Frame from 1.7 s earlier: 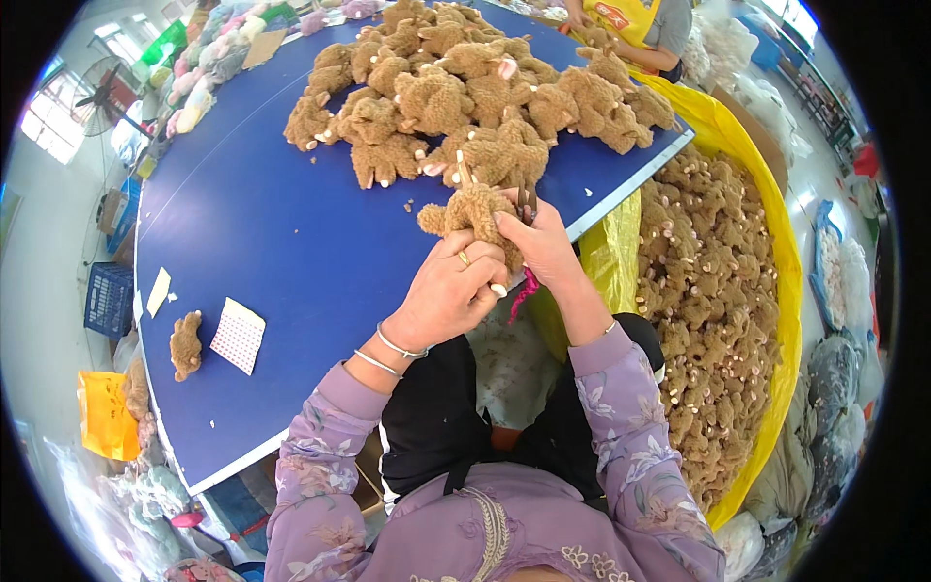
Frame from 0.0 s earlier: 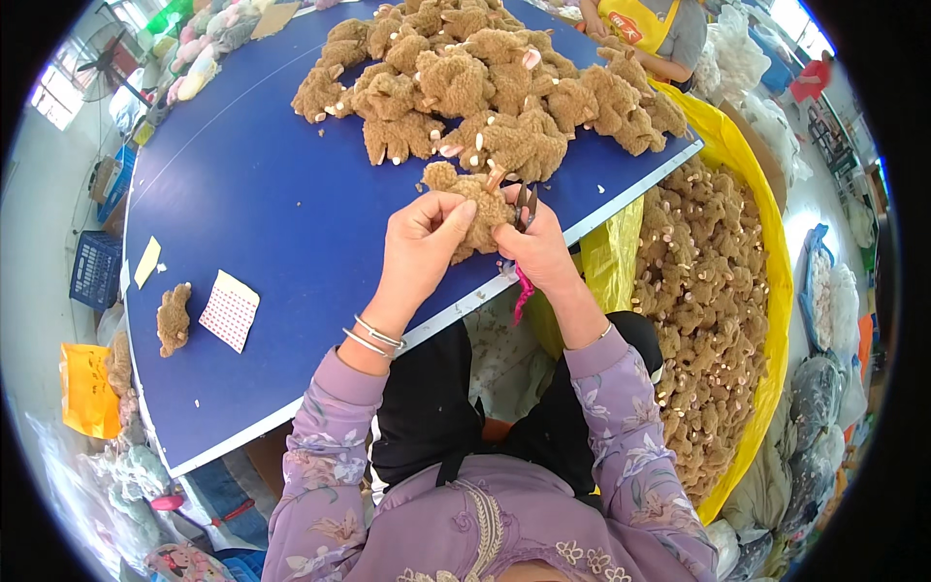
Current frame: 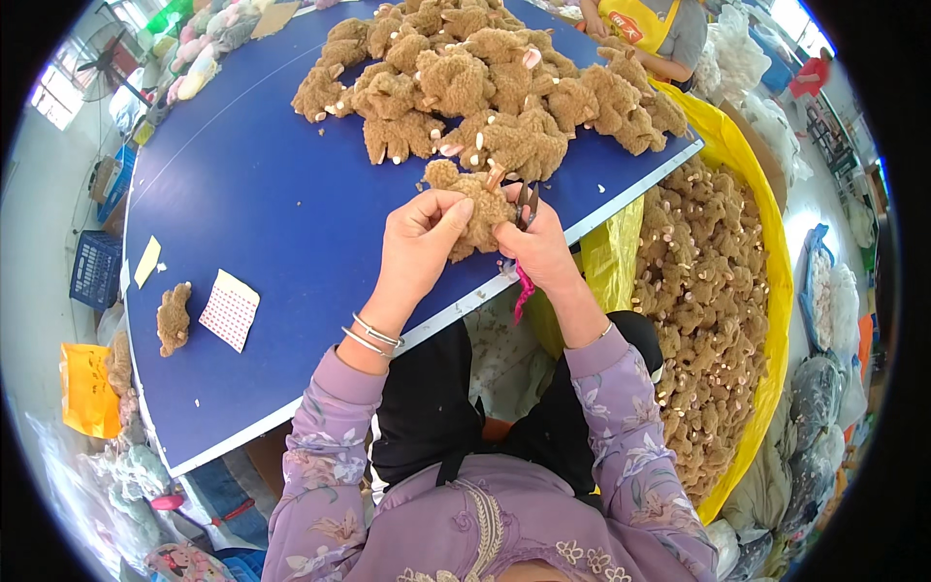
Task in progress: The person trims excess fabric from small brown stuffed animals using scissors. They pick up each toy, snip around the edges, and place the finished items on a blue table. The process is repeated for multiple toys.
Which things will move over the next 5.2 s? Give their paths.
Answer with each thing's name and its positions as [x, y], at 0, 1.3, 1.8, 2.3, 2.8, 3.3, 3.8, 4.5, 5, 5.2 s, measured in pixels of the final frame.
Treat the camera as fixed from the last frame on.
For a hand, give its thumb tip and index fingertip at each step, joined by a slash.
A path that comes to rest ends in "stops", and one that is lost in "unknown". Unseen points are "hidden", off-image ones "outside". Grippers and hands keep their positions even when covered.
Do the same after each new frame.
thread snips with pink cord: [527, 208] [492, 232] [584, 171] [570, 181] [546, 185] [536, 215] [511, 221] [536, 218] [499, 237] [503, 216]
brown plush animal: [471, 207] [480, 180] [483, 176] [505, 198] [500, 184] [419, 174] [433, 181] [429, 183] [439, 187] [427, 184]
left hand: [468, 205]/[471, 212] [464, 215]/[465, 228] [459, 209]/[466, 218] [376, 178]/[372, 165] [506, 253]/[484, 185] [414, 183]/[437, 166] [425, 179]/[439, 166] [413, 168]/[419, 153] [429, 176]/[425, 160] [407, 172]/[410, 159]
right hand: [494, 223]/[491, 203] [493, 212]/[486, 249] [580, 166]/[558, 164] [554, 179]/[553, 190] [538, 182]/[526, 192] [503, 209]/[509, 209] [479, 225]/[491, 208] [498, 213]/[508, 211] [471, 241]/[483, 226] [475, 237]/[493, 231]

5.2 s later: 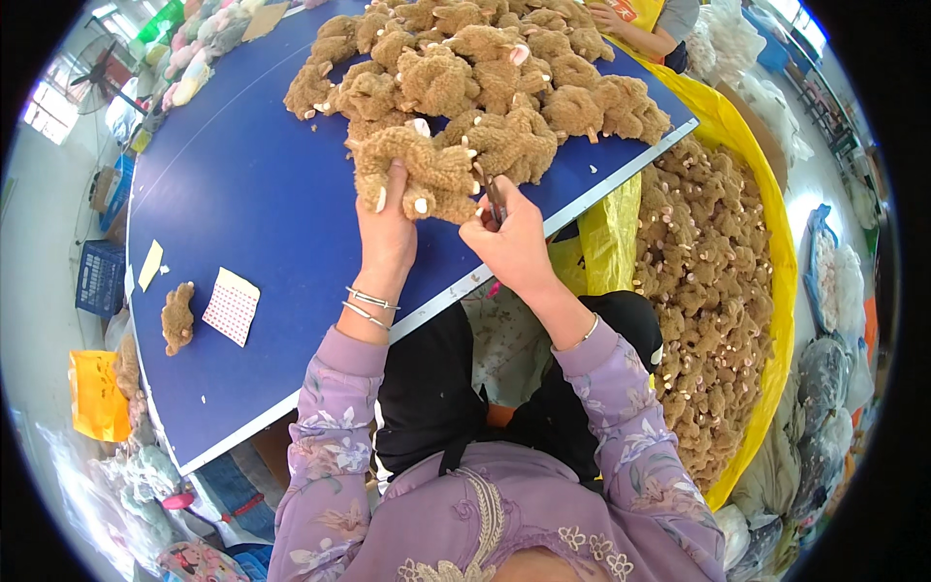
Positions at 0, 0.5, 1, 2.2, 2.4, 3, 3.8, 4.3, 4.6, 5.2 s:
thread snips with pink cord: [493, 201] [540, 186] [586, 173] [524, 188] [490, 219] [547, 179] [546, 184] [588, 161] [498, 174] [528, 207]
brown plush animal: [416, 173] [650, 104] hidden hidden hidden hidden hidden hidden hidden hidden
brown plush animal: [516, 144] [516, 144] [494, 102] [414, 157] [419, 160] [449, 170] [487, 170] [792, 297] hidden hidden
brown plush animal: [465, 129] [465, 129] [465, 129] [465, 129] [465, 129] [465, 129] [465, 129] [465, 129] [475, 138] [491, 177]
left hand: [395, 162]/[398, 150] [511, 146]/[497, 85] [489, 128]/[480, 105] [440, 167]/[421, 143] [440, 168]/[420, 147] [461, 180]/[457, 156] [489, 187]/[478, 164] [427, 155]/[428, 151] [462, 176]/[460, 171] [446, 159]/[470, 164]
right hand: [466, 222]/[484, 216] [493, 190]/[488, 209] [573, 159]/[554, 183] [480, 189]/[492, 186] [453, 217]/[473, 204] [514, 173]/[510, 171] [513, 183]/[513, 185] [555, 155]/[553, 159] [487, 181]/[500, 162] [513, 217]/[507, 197]

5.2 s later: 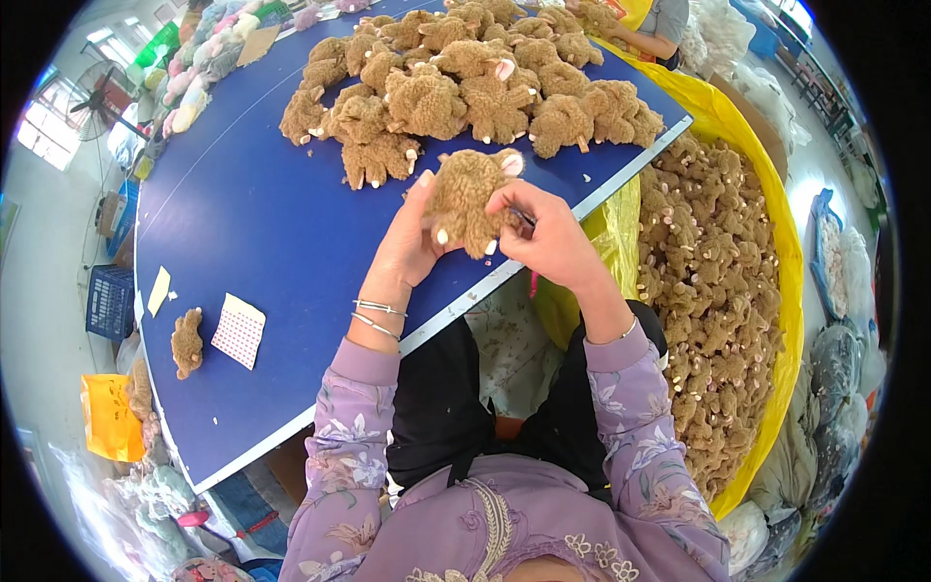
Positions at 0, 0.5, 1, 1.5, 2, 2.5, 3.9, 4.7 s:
thread snips with pink cord: [521, 221] [560, 214] [520, 221] [558, 189] [527, 215] [507, 226] [512, 255] [557, 189]
brown plush animal: [471, 201] [458, 204] [467, 204] [461, 188] [450, 193] [460, 200] [443, 194] [468, 209]
left hand: [437, 179]/[462, 181] [431, 189]/[448, 177] [448, 194]/[454, 181] [416, 177]/[425, 164] [422, 178]/[433, 171] [444, 187]/[451, 188] [420, 176]/[433, 173] [443, 193]/[453, 181]
right hand: [507, 233]/[499, 213] [525, 215]/[524, 198] [496, 222]/[503, 207] [524, 187]/[529, 198] [493, 227]/[491, 206] [488, 237]/[498, 223] [477, 249]/[483, 253] [515, 198]/[521, 191]

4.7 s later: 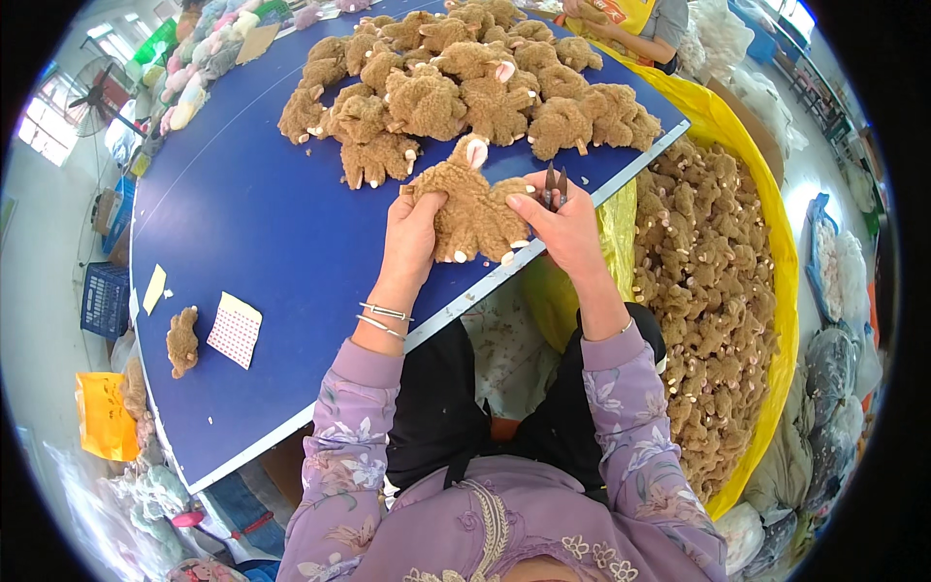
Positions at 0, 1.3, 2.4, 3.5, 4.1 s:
thread snips with pink cord: [554, 191] [529, 199] [512, 199] [505, 215] [526, 200]
brown plush animal: [378, 160] [378, 160] [457, 189] [423, 186] [436, 190]
left hand: [441, 193]/[451, 182] [438, 177]/[460, 187] [447, 219]/[432, 203] [422, 178]/[434, 169] [459, 207]/[450, 186]
right hand: [513, 199]/[519, 192] [499, 207]/[501, 215] [483, 207]/[479, 199] [467, 216]/[478, 218] [496, 201]/[502, 206]

